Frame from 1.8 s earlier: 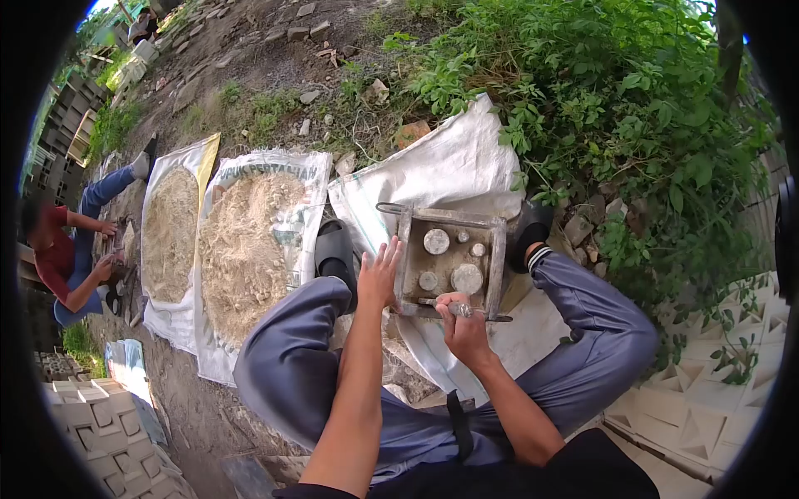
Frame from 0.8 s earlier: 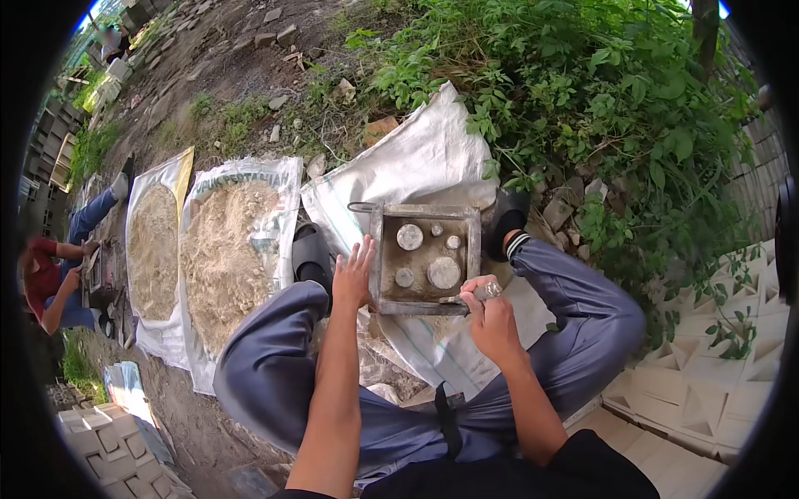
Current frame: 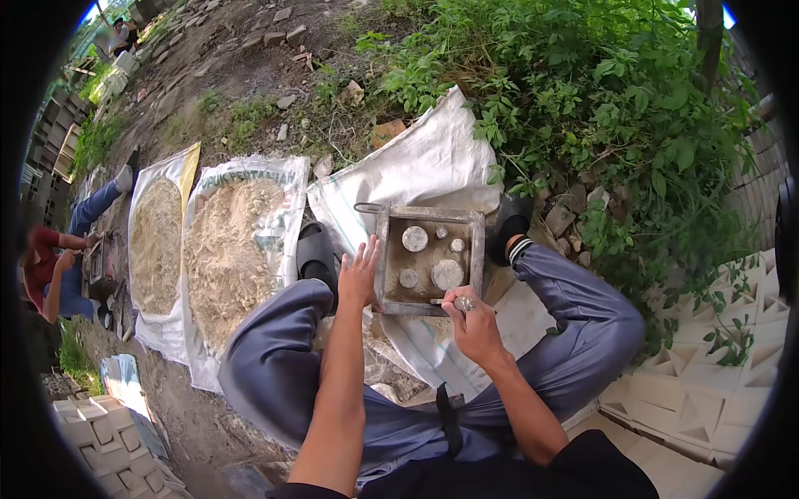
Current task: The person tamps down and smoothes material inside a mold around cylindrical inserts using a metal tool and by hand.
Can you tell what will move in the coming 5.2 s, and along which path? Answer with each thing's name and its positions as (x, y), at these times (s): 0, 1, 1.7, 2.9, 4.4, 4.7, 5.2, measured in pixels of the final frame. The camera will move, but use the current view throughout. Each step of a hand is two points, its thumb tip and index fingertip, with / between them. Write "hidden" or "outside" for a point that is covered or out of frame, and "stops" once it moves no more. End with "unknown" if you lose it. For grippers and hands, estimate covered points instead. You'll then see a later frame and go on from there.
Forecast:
metal tamping tool: (457, 303) (419, 302) (425, 297) (454, 301) (450, 308) (442, 301) (423, 295)
right hand: (448, 306)/(455, 300) (405, 303)/(411, 296) (413, 299)/(418, 295) (446, 301)/(447, 301) (437, 310)/(445, 302) (426, 303)/(431, 296) (417, 297)/(416, 293)

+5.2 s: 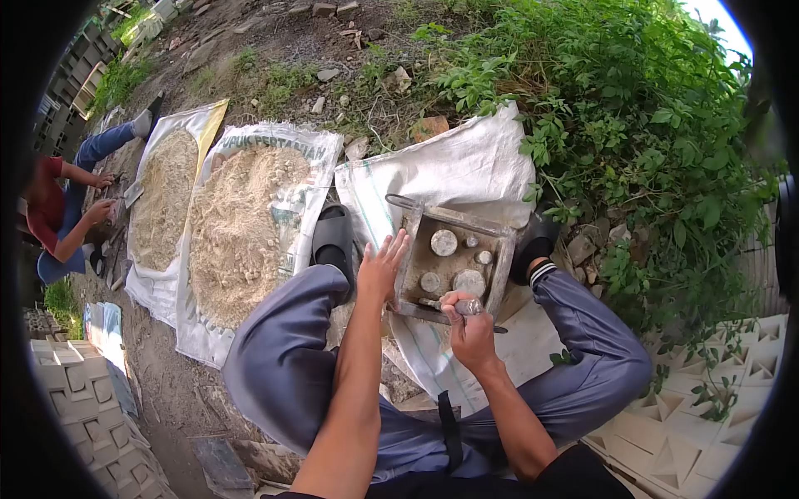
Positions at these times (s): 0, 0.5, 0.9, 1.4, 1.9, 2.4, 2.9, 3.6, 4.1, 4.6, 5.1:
metal tamping tool: (456, 306) (440, 310) (441, 297) (449, 298) (508, 296) (529, 271) (543, 260) (540, 261) (546, 257) stops
left hand: (391, 304)/(406, 235) (392, 305)/(409, 234) (391, 308)/(407, 237) (393, 306)/(408, 236) (393, 306)/(408, 237) (426, 296)/(439, 267) (439, 298)/(446, 281) (434, 310)/(437, 305) (421, 306)/(422, 271) (467, 317)/(463, 308) (446, 310)/(447, 299)
right hand: (449, 307)/(450, 303) (430, 307)/(430, 306) (431, 298)/(435, 293) (441, 298)/(442, 299) (497, 292)/(491, 292) (527, 259)/(525, 252) (551, 234)/(548, 234) stops

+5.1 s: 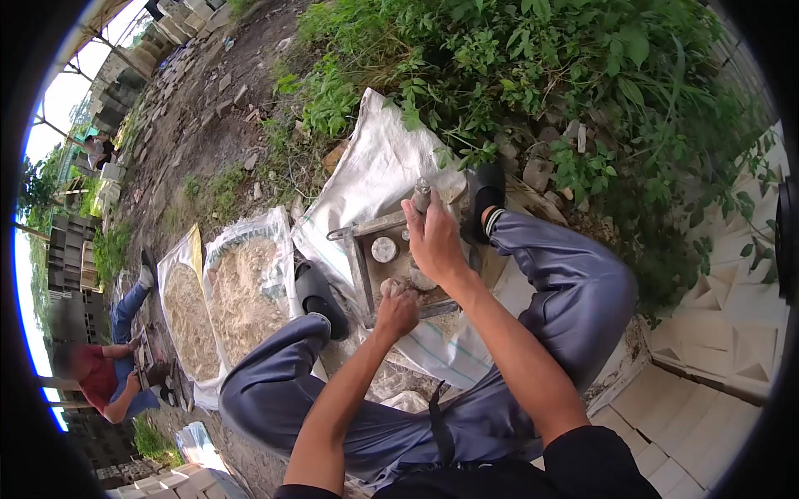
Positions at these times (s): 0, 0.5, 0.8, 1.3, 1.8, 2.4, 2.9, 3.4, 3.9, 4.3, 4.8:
metal tamping tool: (422, 225) (421, 227) (420, 230) (412, 232) (420, 241) (413, 282) (392, 305) (402, 295) (406, 296) (410, 297) (393, 300)
left hand: (413, 306)/(413, 296) (455, 310)/(449, 297) (465, 305)/(457, 283) (409, 320)/(404, 313) (399, 321)/(393, 314) (390, 314)/(376, 284) (401, 327)/(355, 272) stops
right hand: (405, 205)/(418, 200) (405, 204)/(417, 203) (403, 203)/(416, 202) (394, 211)/(408, 210) (391, 218)/(405, 241) (397, 256)/(410, 287) (372, 292)/(386, 304) (385, 274)/(400, 301) (393, 282)/(404, 303) (392, 277)/(406, 296) (378, 282)/(392, 302)

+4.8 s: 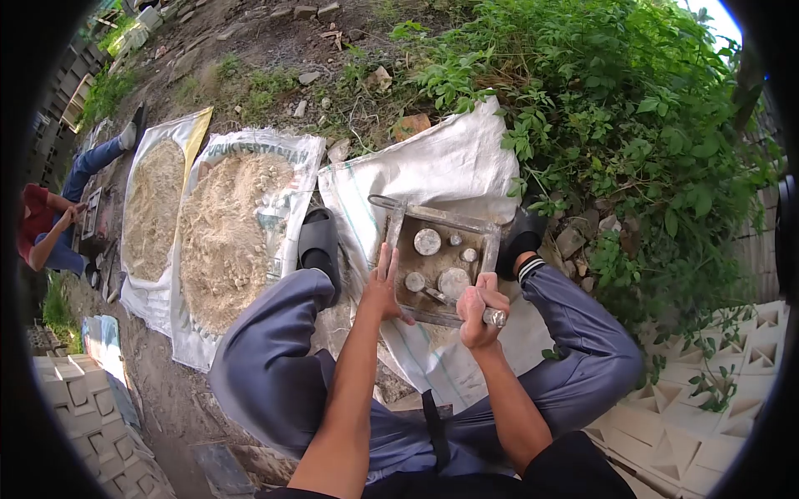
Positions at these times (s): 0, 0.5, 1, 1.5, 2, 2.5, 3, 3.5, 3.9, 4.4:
metal tamping tool: (472, 309) (471, 303) (467, 292) (459, 303) (468, 285) (465, 282) (470, 286) (480, 292) (468, 281) (471, 288)
right hand: (469, 286)/(465, 309) (471, 288)/(469, 310) (466, 289)/(472, 282) (445, 302)/(453, 296) (455, 280)/(465, 276) (460, 278)/(466, 275) (465, 280)/(470, 278) (471, 285)/(478, 286) (468, 277)/(472, 278) (471, 285)/(476, 284)

